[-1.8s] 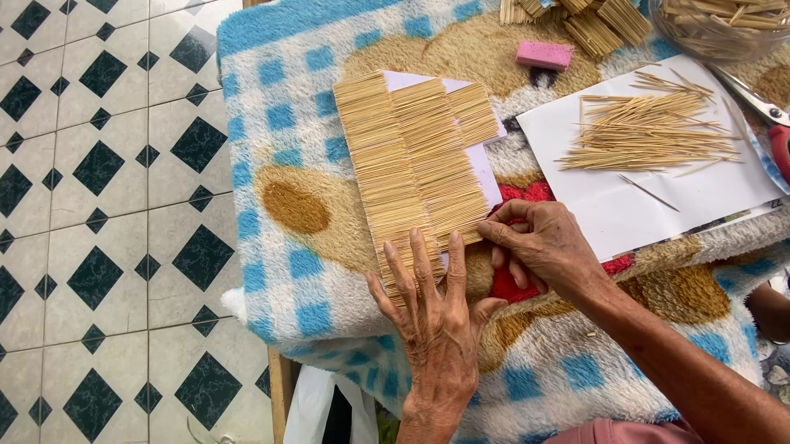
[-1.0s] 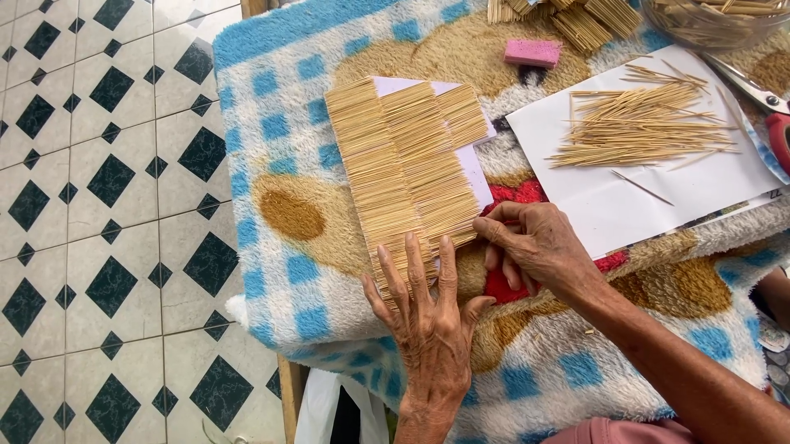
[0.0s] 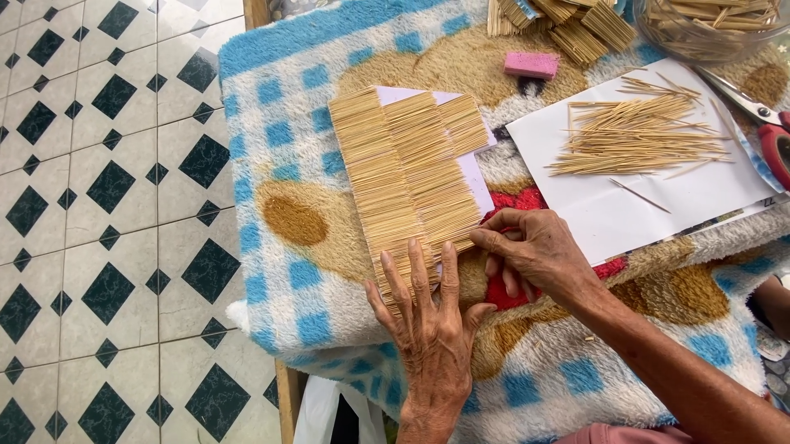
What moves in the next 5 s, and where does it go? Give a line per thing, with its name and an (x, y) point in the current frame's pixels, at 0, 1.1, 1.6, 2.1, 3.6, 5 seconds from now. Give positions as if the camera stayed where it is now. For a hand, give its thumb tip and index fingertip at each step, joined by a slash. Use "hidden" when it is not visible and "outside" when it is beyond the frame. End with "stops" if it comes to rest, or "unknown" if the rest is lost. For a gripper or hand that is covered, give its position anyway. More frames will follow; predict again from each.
right hand: (473, 232)/(475, 250) (469, 243)/(472, 254) (480, 247)/(477, 248) (480, 235)/(476, 252) (493, 239)/(483, 227) (474, 250)/(481, 249)

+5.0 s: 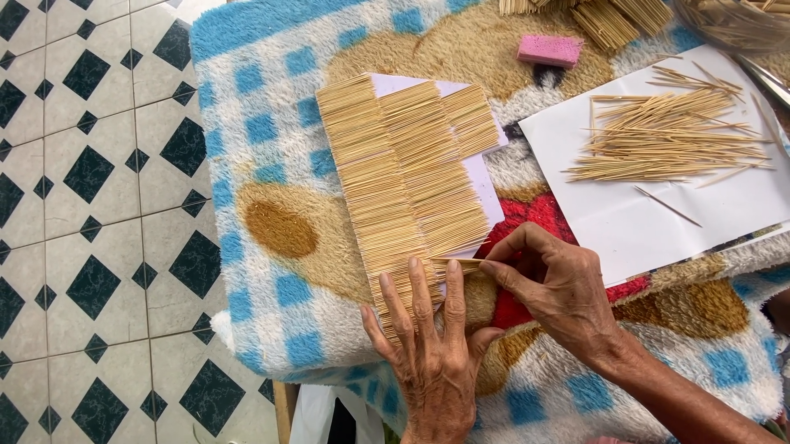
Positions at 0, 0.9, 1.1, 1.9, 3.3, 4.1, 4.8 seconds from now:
small bunch of toothpicks: (459, 265) (459, 270) (458, 270) (465, 271) (473, 272) (529, 359) (544, 365)
left hand: (503, 331)/(453, 264) (508, 339)/(455, 271) (503, 338)/(454, 271) (496, 329)/(452, 276) (475, 315)/(481, 310) (534, 366)/(528, 366) (548, 372)/(553, 370)
right hand: (486, 265)/(494, 263) (483, 273)/(489, 273) (480, 273)/(488, 271) (489, 278)/(498, 276) (499, 278)/(508, 275) (534, 357)/(542, 358) (565, 328)/(554, 319)

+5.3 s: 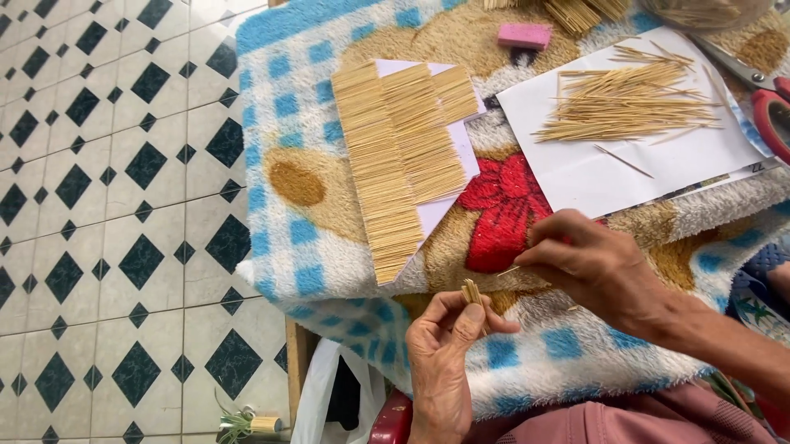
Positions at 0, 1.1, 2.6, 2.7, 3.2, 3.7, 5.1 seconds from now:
small bunch of toothpicks: (472, 295) (475, 304) (517, 326) (520, 328) (519, 333) (518, 330) (447, 299)
left hand: (481, 302)/(486, 301) (483, 312)/(478, 303) (522, 329)/(520, 328) (528, 335)/(527, 334) (523, 335)/(520, 335) (530, 341)/(526, 338) (457, 304)/(450, 296)
right hand: (525, 271)/(522, 258) (494, 340)/(493, 327) (535, 326)/(539, 321) (533, 329)/(540, 326) (541, 337)/(544, 336) (531, 325)/(531, 314) (517, 342)/(526, 352)

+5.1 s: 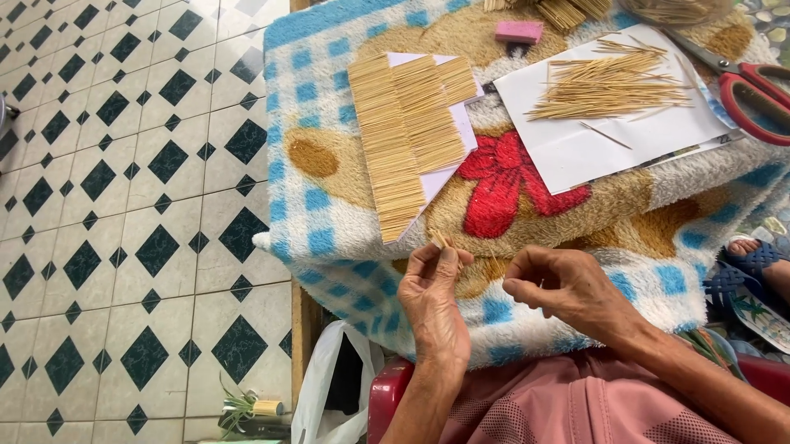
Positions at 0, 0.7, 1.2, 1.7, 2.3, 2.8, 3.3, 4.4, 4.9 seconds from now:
small bunch of toothpicks: (443, 245) (462, 248) (464, 252) (477, 252) (476, 252) (501, 257) (511, 261) (520, 274) (510, 272)
left hand: (452, 249)/(447, 244) (466, 254)/(460, 247) (467, 255)/(459, 250) (479, 257)/(470, 250) (478, 255)/(472, 252) (510, 263)/(504, 256) (518, 267)/(511, 262) (502, 272)/(492, 235) (501, 271)/(499, 250)
right hand: (506, 285)/(514, 296) (517, 212)/(522, 214) (488, 285)/(494, 295) (497, 278)/(505, 289) (501, 282)/(502, 279) (503, 270)/(498, 252) (510, 267)/(501, 253) (524, 258)/(522, 260) (512, 264)/(512, 265)

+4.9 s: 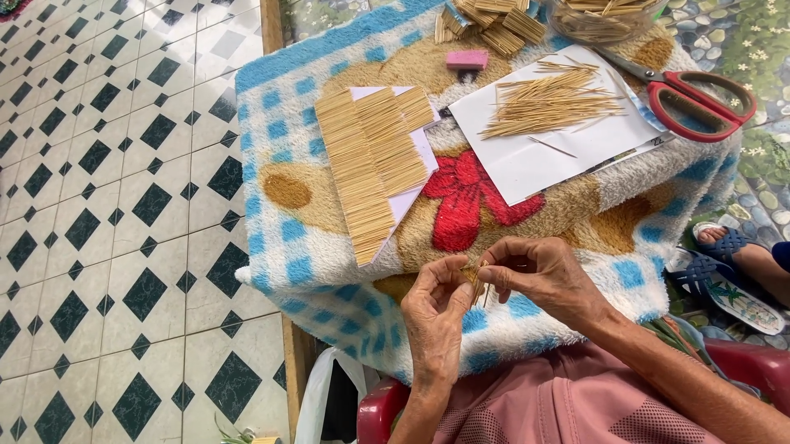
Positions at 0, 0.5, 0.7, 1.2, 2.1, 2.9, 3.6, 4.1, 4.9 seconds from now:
small bunch of toothpicks: (479, 282) (482, 284) (482, 284) (475, 276) (471, 275) (472, 274) (464, 276) (457, 277) (439, 270)
left hand: (470, 283)/(467, 262) (480, 280)/(479, 271) (489, 291)/(485, 282) (483, 280)/(484, 289) (479, 280)/(483, 283) (478, 278)/(483, 278) (471, 275)/(479, 276) (455, 276)/(459, 274) (440, 272)/(447, 263)
right hand: (480, 275)/(480, 276) (479, 273)/(478, 280) (479, 274)/(482, 282) (480, 277)/(475, 264) (473, 272)/(471, 264) (476, 274)/(476, 267) (507, 263)/(455, 240) (477, 274)/(465, 239) (458, 298)/(451, 256)

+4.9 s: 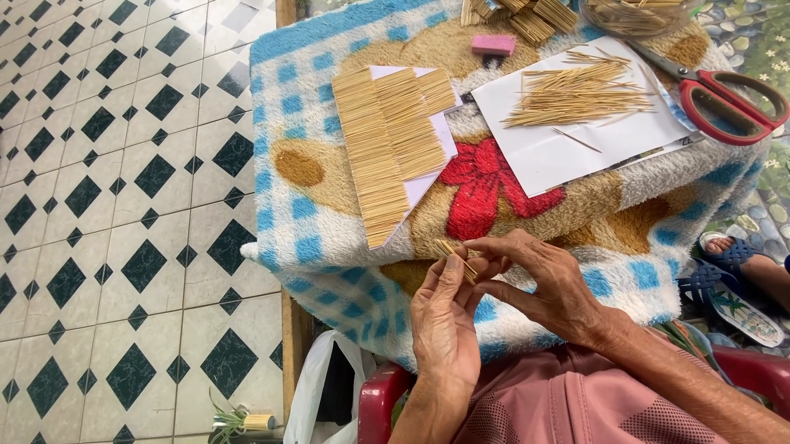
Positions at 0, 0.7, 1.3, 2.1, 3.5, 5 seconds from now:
small bunch of toothpicks: (456, 259) (457, 259) (479, 258) (510, 272) (521, 168) (578, 260)
left hand: (455, 261)/(462, 253) (460, 258)/(465, 256) (486, 264)/(495, 260) (525, 278)/(527, 291) (516, 175)/(522, 163) (596, 289)/(588, 281)
right hand: (473, 288)/(470, 244) (479, 291)/(474, 249) (498, 264)/(481, 246) (509, 276)/(500, 268) (528, 162)/(527, 160) (586, 278)/(588, 271)

